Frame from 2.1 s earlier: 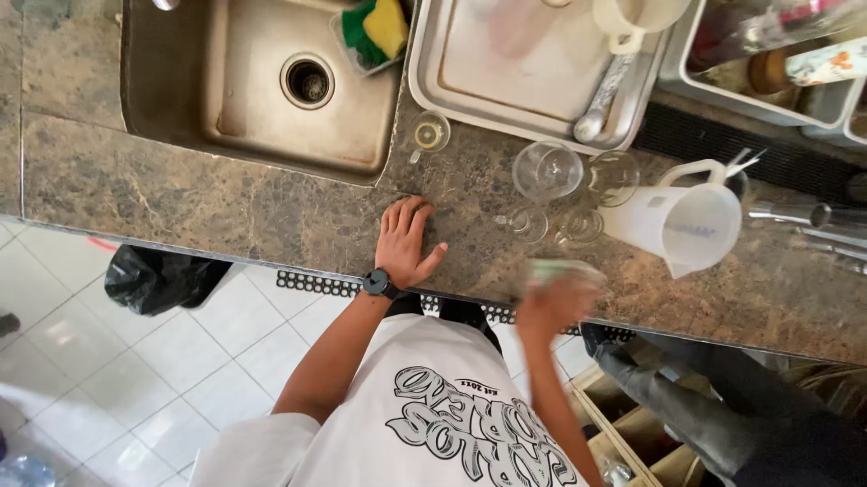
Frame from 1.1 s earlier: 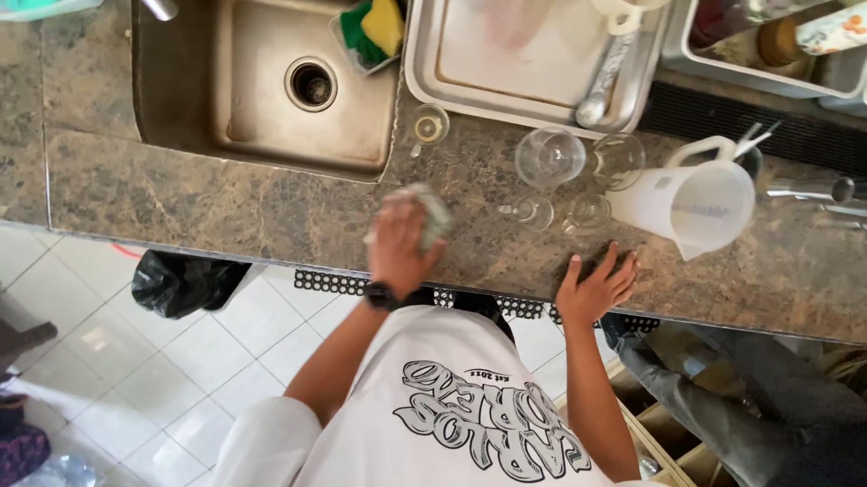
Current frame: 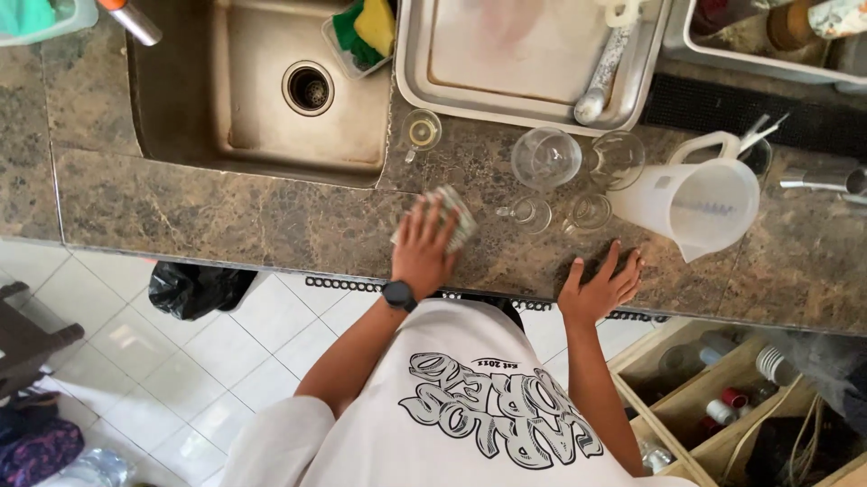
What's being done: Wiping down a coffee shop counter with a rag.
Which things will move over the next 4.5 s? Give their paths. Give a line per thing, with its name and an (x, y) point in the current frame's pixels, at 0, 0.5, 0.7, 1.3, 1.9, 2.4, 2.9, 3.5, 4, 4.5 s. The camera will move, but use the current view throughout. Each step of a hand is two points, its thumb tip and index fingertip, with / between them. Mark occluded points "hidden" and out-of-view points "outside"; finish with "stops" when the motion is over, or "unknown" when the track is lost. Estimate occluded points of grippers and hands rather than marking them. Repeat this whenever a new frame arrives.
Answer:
green and white checked rag: (443, 221) (432, 218) (457, 231) (451, 233) (515, 249) (489, 265) (491, 267) (470, 260) (448, 243) (444, 237)
left hand: (457, 246)/(456, 209) (450, 242)/(441, 210) (476, 264)/(471, 221) (423, 238)/(430, 213) (430, 231)/(415, 197) (422, 238)/(409, 216) (411, 247)/(402, 233) (315, 225)/(296, 205) (318, 229)/(306, 213) (322, 229)/(313, 215)
right hand: (579, 255)/(617, 240) (583, 252)/(620, 237) (582, 253)/(621, 237) (416, 263)/(431, 229) (481, 263)/(504, 239) (457, 280)/(476, 253) (458, 279)/(481, 253) (438, 265)/(463, 243) (418, 252)/(443, 227) (417, 246)/(439, 218)

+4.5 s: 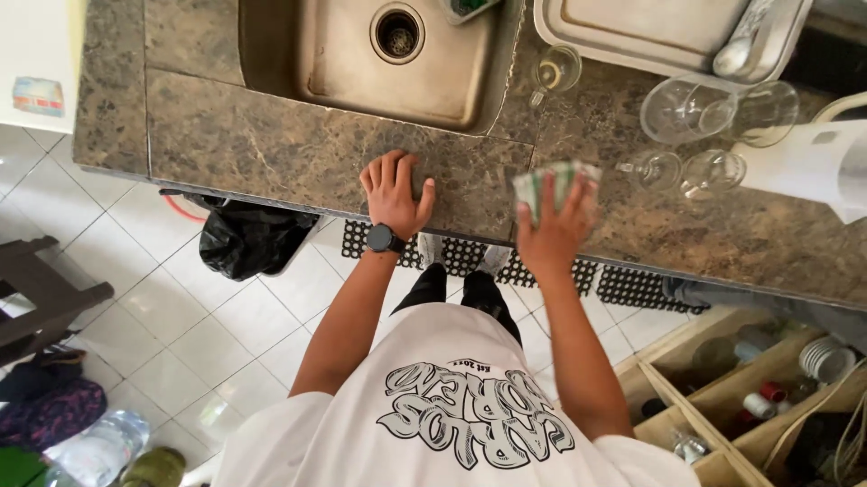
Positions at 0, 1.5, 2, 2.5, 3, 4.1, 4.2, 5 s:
green and white checked rag: (557, 191) (553, 192) (545, 193) (535, 193) (502, 195) (536, 188) (526, 165) (513, 200)
left hand: (431, 178)/(420, 162) (437, 178)/(423, 164) (437, 178)/(422, 163) (432, 182)/(416, 165) (426, 177)/(408, 160) (424, 165)/(411, 152) stops
right hand: (526, 202)/(551, 170) (522, 211)/(540, 175) (516, 213)/(529, 178) (509, 217)/(519, 182) (482, 226)/(483, 189) (513, 218)/(516, 182) (504, 189)/(511, 153) (501, 229)/(496, 195)

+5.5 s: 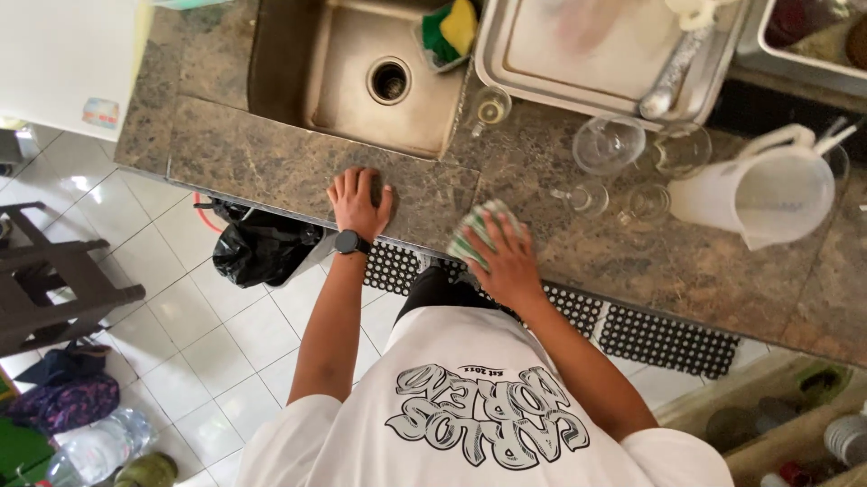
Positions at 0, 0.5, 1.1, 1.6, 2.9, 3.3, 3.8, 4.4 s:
green and white checked rag: (484, 231) (587, 258) (674, 276) (620, 266) (680, 287) (574, 263) (672, 265) (857, 321)
small clear glass cup with handle: (588, 198) (588, 198) (556, 204) (521, 136) (504, 121) stops
left hand: (388, 188)/(377, 176) (433, 209)/(425, 202) (562, 229)/(548, 188) (530, 157)/(507, 114) (537, 271)/(538, 232) (525, 261)/(524, 225) (522, 264)/(523, 225) (734, 324)/(738, 285)
right hand: (468, 258)/(462, 227) (555, 265)/(576, 240) (639, 274)/(673, 257) (590, 275)/(615, 249) (644, 286)/(683, 266) (539, 271)/(564, 243) (622, 278)/(674, 256) (814, 320)/(865, 304)

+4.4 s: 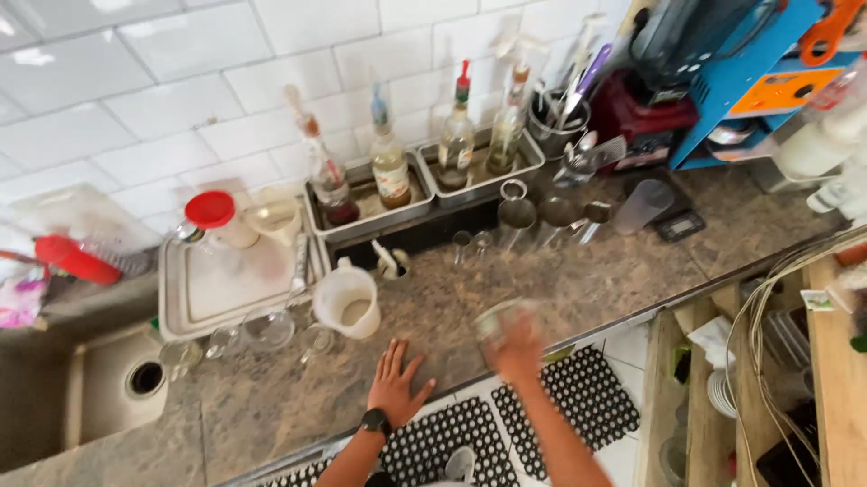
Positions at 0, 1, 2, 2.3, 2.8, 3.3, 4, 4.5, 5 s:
green and white checked rag: (505, 323) (500, 321) (547, 282) (544, 302) (548, 311) (541, 299) (562, 296) (575, 288) (617, 267)
left hand: (433, 381)/(421, 353) (447, 355)/(437, 330) (467, 320)/(452, 293) stops
right hand: (487, 339)/(501, 311) (479, 338)/(492, 310) (529, 291)/(545, 269) (535, 320)/(536, 295) (537, 327)/(536, 302) (531, 320)/(525, 295) (553, 318)/(547, 292) (558, 303)/(567, 278) (598, 272)/(614, 249)

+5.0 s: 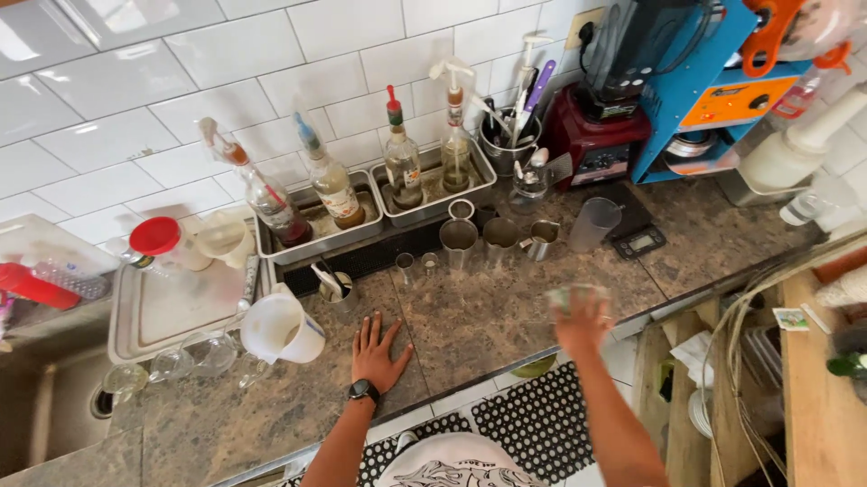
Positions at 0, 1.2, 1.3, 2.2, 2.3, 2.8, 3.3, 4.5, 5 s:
green and white checked rag: (577, 300) (564, 321) (545, 313) (444, 331) (455, 346) (501, 312) (560, 299) (539, 321) (479, 335)
right hand: (556, 304)/(576, 281) (541, 326)/(562, 305) (524, 316)/(545, 296) (429, 353)/(436, 323) (435, 365)/(442, 335) (480, 325)/(493, 301) (537, 301)/(558, 282) (520, 333)/(536, 303) (463, 355)/(468, 322)

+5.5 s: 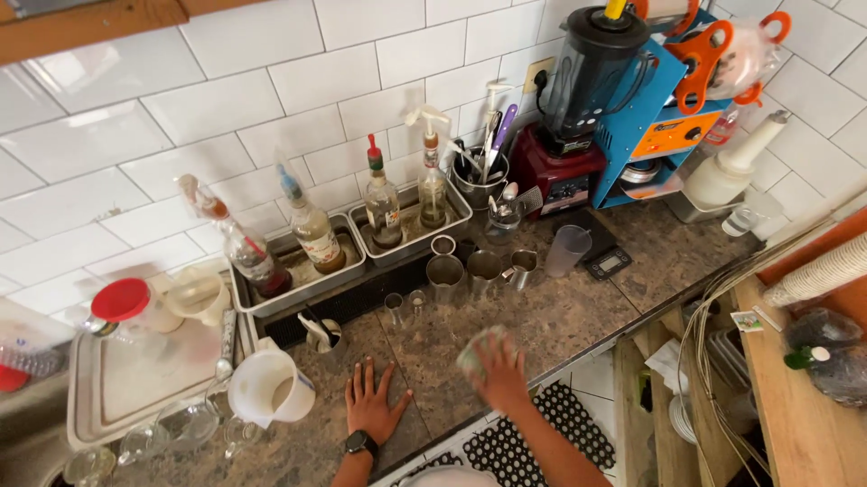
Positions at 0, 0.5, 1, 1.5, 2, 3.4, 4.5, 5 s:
green and white checked rag: (485, 350) (517, 337) (540, 336) (517, 356) (475, 377) (518, 349) (556, 327) (605, 304)
left hand: (411, 393)/(391, 362) (409, 393)/(391, 363) (406, 392)/(388, 363) (403, 391)/(386, 362) (401, 391)/(387, 363) (416, 380)/(403, 353) (432, 368)/(403, 350) (448, 370)/(430, 341)
right hand: (470, 372)/(477, 339) (499, 348)/(515, 321) (520, 344)/(536, 321) (502, 374)/(511, 345) (460, 400)/(460, 367) (499, 367)/(508, 337) (546, 345)/(563, 308) (585, 314)/(599, 292)

